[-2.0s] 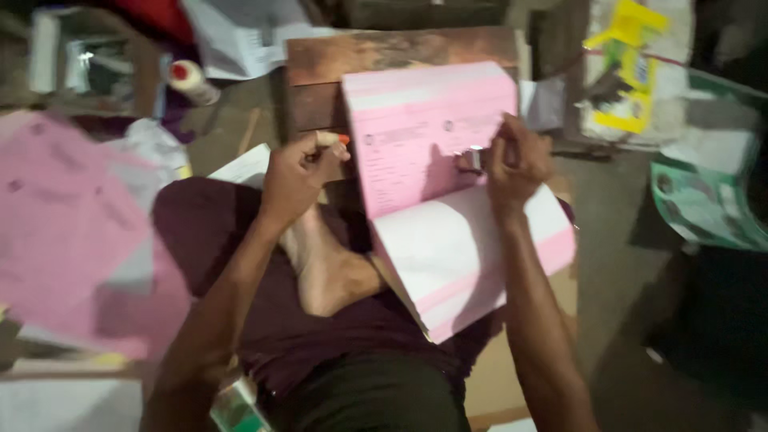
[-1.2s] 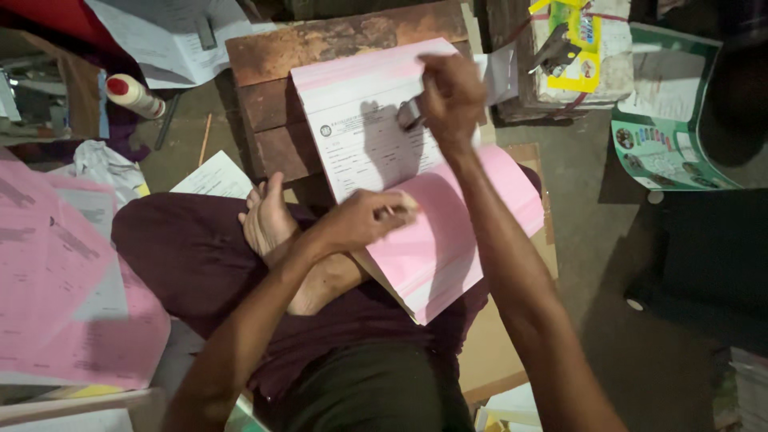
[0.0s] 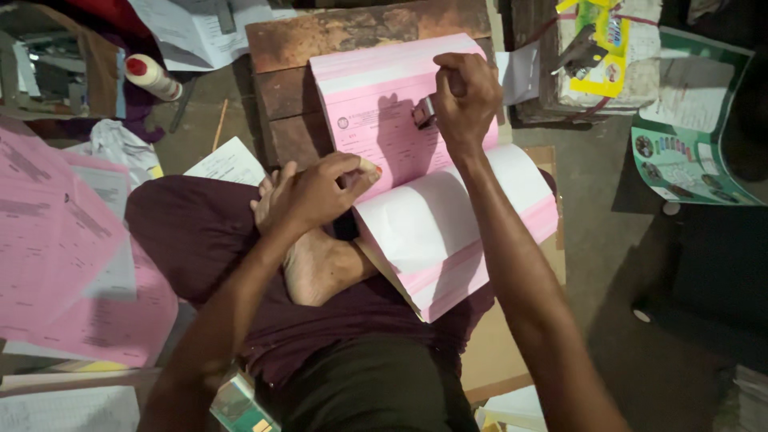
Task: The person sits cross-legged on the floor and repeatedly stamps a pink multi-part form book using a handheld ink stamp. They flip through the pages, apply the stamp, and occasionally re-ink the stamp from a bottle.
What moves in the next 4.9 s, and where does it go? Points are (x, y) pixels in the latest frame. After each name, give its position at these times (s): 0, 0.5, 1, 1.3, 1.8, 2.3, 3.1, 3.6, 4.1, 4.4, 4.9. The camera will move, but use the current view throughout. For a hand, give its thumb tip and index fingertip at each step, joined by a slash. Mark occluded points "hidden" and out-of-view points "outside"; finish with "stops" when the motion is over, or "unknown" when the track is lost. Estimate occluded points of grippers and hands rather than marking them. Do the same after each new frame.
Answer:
metal handheld numbering stamp: (426, 110) (451, 133) (425, 115) (431, 115) (428, 114) (444, 97) (425, 109) (423, 107) (428, 109) (452, 79) (450, 80)
left hand: (373, 177)/(373, 172) (354, 142)/(345, 126) (396, 194)/(394, 185) (364, 149)/(362, 118) (381, 181)/(382, 173) (401, 211)/(386, 207) (371, 158)/(362, 135) (368, 164)/(352, 141) (376, 158)/(363, 144) (382, 163)/(385, 155) (376, 167)/(374, 159)
right hand: (442, 74)/(438, 66) (471, 93)/(473, 72) (445, 71)/(441, 59) (448, 78)/(446, 68) (445, 76)/(440, 66) (478, 41)/(473, 36) (438, 79)/(436, 75) (440, 71)/(439, 64) (447, 71)/(448, 69) (493, 22)/(491, 21) (487, 19)/(482, 23)

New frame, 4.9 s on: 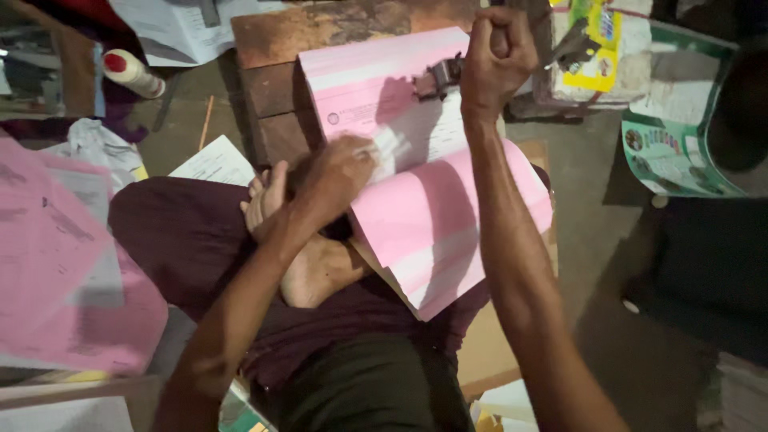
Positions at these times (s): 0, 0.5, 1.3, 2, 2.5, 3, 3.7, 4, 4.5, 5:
metal handheld numbering stamp: (443, 77) (445, 74) (422, 105) (437, 74) (435, 77) (428, 105) (468, 80) (425, 105) (454, 76) (427, 100)
left hand: (370, 164)/(367, 156) (374, 151)/(366, 155) (342, 137)/(333, 107) (363, 144)/(357, 138) (362, 149)/(353, 150) (221, 65)/(282, 43) (358, 151)/(356, 149) (357, 148)/(365, 133) (394, 177)/(384, 179) (342, 126)/(336, 111)
right hand: (479, 16)/(475, 19) (485, 17)/(483, 16) (433, 72)/(433, 68) (477, 22)/(474, 17) (469, 25)/(467, 27) (455, 56)/(453, 51) (510, 34)/(509, 20) (443, 66)/(439, 56) (489, 27)/(485, 18) (455, 41)/(453, 38)

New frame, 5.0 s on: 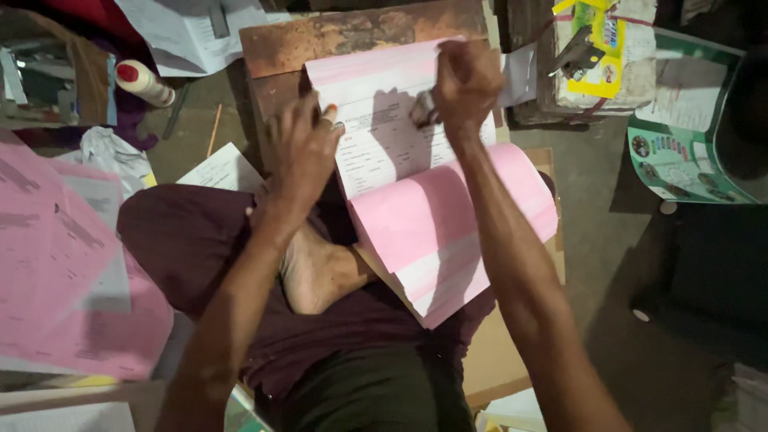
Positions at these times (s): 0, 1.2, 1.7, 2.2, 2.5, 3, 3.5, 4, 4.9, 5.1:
metal handheld numbering stamp: (426, 107) (419, 117) (450, 132) (446, 129) (448, 122) (455, 133) (427, 108) (451, 134) (430, 113) (432, 94)
left hand: (342, 134)/(336, 119) (257, 83)/(295, 79) (359, 76)/(352, 65) (395, 65)/(384, 43) (390, 66)/(384, 44) (345, 133)/(341, 116) (411, 217)/(413, 192) (353, 142)/(352, 126) (367, 161)/(371, 151) (343, 132)/(334, 116)
right hand: (452, 49)/(449, 46) (434, 79)/(434, 73) (471, 100)/(470, 95) (464, 101)/(465, 95) (466, 99)/(468, 90) (472, 75)/(474, 64) (444, 67)/(440, 57) (476, 88)/(473, 82) (450, 79)/(445, 71) (463, 34)/(464, 33)

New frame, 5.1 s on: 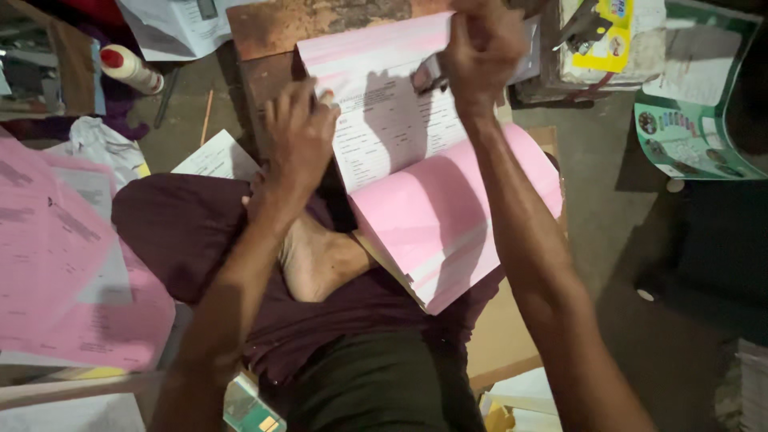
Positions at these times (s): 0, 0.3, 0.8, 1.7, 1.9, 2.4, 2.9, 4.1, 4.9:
metal handheld numbering stamp: (431, 73) (423, 94) (439, 73) (438, 70) (428, 87) (424, 88) (428, 86) (419, 90) (431, 79)
pink and white form book: (421, 162) (421, 158) (424, 154) (424, 159) (425, 153) (421, 149) (424, 149) (420, 153) (422, 147)
left hand: (339, 113)/(330, 96) (387, 175)/(384, 167) (387, 178)/(382, 175) (355, 120)/(349, 112) (387, 178)/(387, 171) (379, 165)/(380, 160) (385, 160)/(374, 151) (335, 116)/(321, 94) (383, 172)/(377, 163)
right hand: (463, 8)/(464, 8) (444, 42)/(441, 36) (473, 4)/(471, 7) (479, 4)/(476, 1) (453, 36)/(452, 34) (449, 38)/(449, 38) (452, 29)/(453, 28) (438, 35)/(439, 37) (453, 14)/(458, 16)

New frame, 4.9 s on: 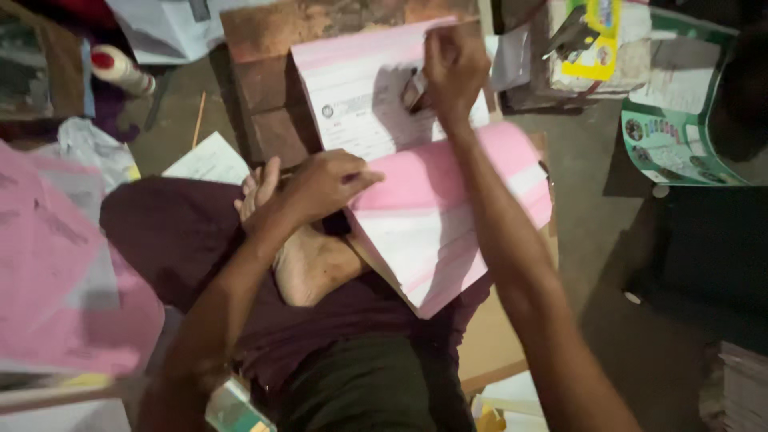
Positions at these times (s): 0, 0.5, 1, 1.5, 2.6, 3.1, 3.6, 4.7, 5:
metal handheld numbering stamp: (416, 91) (418, 91) (425, 96) (426, 94) (415, 102) (415, 94) (417, 94) (402, 108) (426, 71)
left hand: (372, 182)/(366, 173) (377, 188)/(370, 183) (378, 192)/(371, 189) (379, 207)/(371, 203) (372, 189)/(368, 179) (370, 182)/(370, 178) (371, 182)/(369, 174) (355, 161)/(344, 153) (351, 144)/(349, 133)
right hand: (436, 29)/(441, 31) (441, 37)/(441, 37) (450, 27)/(450, 28) (451, 26)/(450, 23) (436, 50)/(438, 49) (430, 42)/(432, 43) (436, 32)/(440, 30) (414, 63)/(414, 62) (454, 13)/(451, 12)

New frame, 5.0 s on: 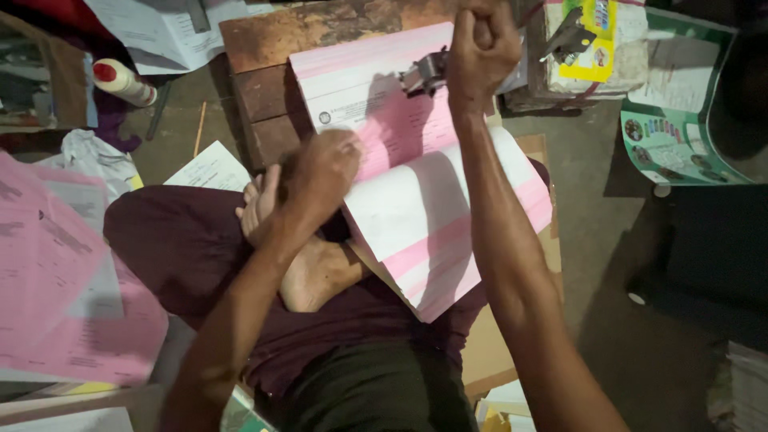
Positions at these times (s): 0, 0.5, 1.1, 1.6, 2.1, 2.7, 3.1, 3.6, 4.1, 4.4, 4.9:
metal handheld numbering stamp: (428, 73) (432, 72) (422, 93) (426, 96) (428, 98) (407, 109) (429, 90) (433, 83) (430, 71) (409, 105) (405, 110)
left hand: (354, 147)/(352, 135) (352, 156)/(353, 153) (381, 195)/(372, 188) (384, 200)/(382, 193) (383, 201)/(384, 196) (354, 170)/(342, 160) (388, 204)/(376, 195) (378, 179)/(374, 171) (363, 164)/(351, 170) (335, 135)/(319, 108) (332, 140)/(317, 117)
right hand: (456, 15)/(453, 14) (466, 9)/(464, 13) (441, 21)/(444, 27) (446, 27)/(448, 27) (452, 32)/(453, 33) (419, 58)/(423, 60) (451, 21)/(453, 20) (462, 12)/(460, 14) (459, 1)/(457, 3) (419, 68)/(416, 67) (414, 74)/(414, 73)

